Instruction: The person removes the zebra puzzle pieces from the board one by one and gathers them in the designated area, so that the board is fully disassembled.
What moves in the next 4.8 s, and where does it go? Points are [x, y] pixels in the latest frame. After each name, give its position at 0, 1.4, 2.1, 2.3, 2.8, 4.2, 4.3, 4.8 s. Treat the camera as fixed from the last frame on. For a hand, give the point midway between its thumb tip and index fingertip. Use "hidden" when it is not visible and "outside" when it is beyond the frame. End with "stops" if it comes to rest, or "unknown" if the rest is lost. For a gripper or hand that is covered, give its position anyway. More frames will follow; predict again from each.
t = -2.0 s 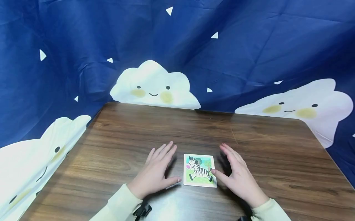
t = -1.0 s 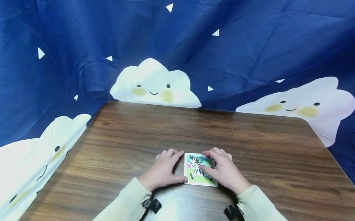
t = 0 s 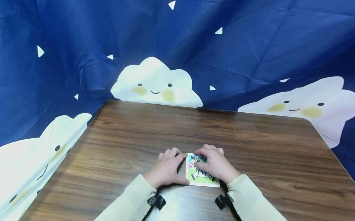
blue corner puzzle piece with zebra head: [192, 159] [193, 159] [194, 159] [195, 158] [200, 157] [220, 149] [221, 148] [227, 145]
right hand: [198, 160] [200, 157] [201, 156] [202, 156] [207, 154] [227, 147] [228, 147] [234, 144]

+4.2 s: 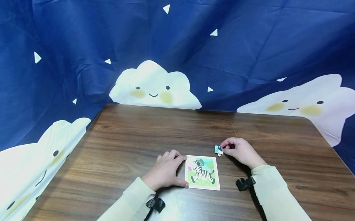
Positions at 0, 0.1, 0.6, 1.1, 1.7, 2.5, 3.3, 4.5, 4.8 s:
blue corner puzzle piece with zebra head: [219, 150] [220, 149] [226, 146] [234, 142] [234, 142] [239, 139] stops
right hand: [226, 148] [228, 147] [233, 145] [241, 142] [240, 141] [245, 138] [246, 139] [223, 149] [215, 154]

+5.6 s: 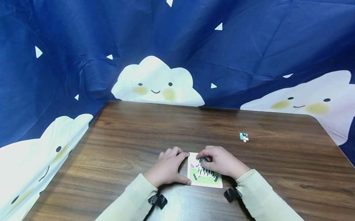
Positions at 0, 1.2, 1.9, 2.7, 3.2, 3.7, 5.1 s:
teal edge puzzle piece with zebra mane: [203, 160] [203, 159] [203, 159] [202, 159] [203, 156] [208, 153] [232, 143]
right hand: [203, 161] [204, 162] [207, 160] [209, 158] [210, 154] [216, 150] [239, 142]

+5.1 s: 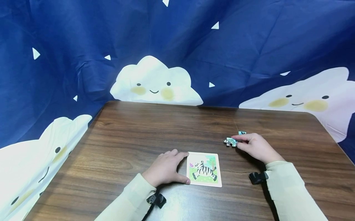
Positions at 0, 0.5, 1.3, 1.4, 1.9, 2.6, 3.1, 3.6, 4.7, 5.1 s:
teal edge puzzle piece with zebra mane: [231, 142] [242, 137] [252, 135] [254, 135] [260, 135] stops
right hand: [238, 141] [249, 136] [260, 133] [260, 133] [267, 133] [265, 131] [254, 135] [239, 140] [214, 163] [214, 165]

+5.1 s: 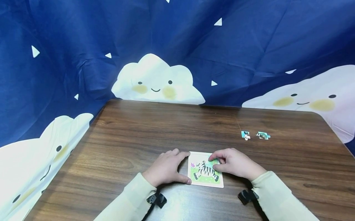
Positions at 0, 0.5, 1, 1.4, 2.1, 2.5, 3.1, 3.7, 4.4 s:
green corner puzzle piece: [214, 161] [214, 161] [214, 161] [213, 159] [212, 162] [212, 163] [218, 157] [231, 150] [248, 145]
right hand: [215, 165] [215, 165] [215, 165] [217, 161] [219, 163] [219, 164] [226, 157] [238, 149] [254, 144]

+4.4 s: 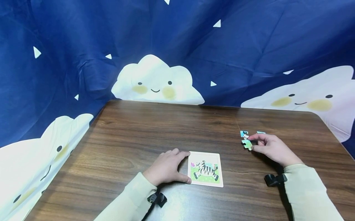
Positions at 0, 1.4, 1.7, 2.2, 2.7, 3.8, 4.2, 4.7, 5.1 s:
green corner puzzle piece: [247, 144] [274, 138] [279, 137] stops
right hand: [253, 143] [280, 137] [285, 137] [288, 136] [287, 135] [286, 136] [287, 130] [261, 128] [243, 131]

